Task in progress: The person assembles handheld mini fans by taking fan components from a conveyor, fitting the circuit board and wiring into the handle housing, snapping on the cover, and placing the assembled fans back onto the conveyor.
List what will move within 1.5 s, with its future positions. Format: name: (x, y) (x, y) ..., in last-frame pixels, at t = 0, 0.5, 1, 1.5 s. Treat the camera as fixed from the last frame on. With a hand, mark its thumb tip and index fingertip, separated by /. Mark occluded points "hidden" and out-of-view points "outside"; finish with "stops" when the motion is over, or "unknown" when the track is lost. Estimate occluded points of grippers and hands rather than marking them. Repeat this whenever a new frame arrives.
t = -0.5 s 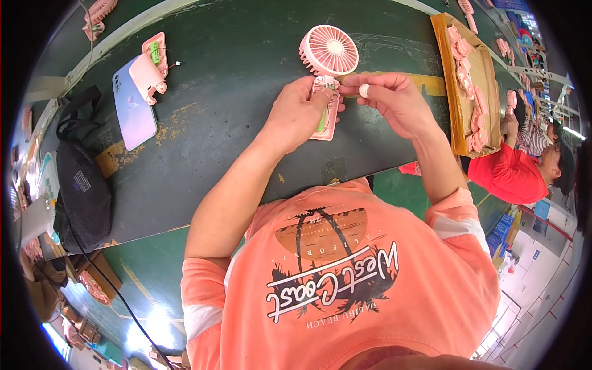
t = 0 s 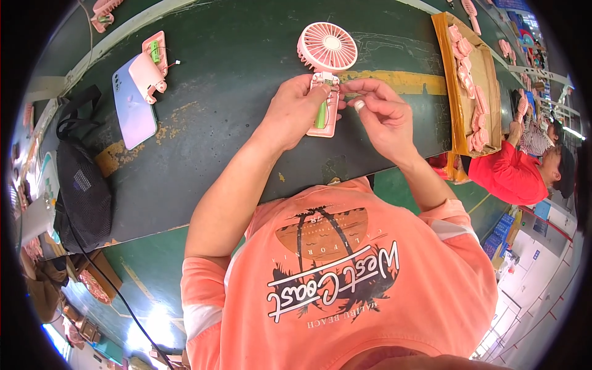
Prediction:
pink mini fan with open handle and green battery: (325, 77) (324, 79) (329, 75) (304, 70)
left hand: (326, 86)/(337, 87) (324, 87)/(336, 89) (325, 86)/(335, 90) (302, 77)/(315, 81)
right hand: (356, 104)/(345, 101) (354, 119)/(351, 120) (343, 126)/(342, 120) (450, 67)/(447, 64)

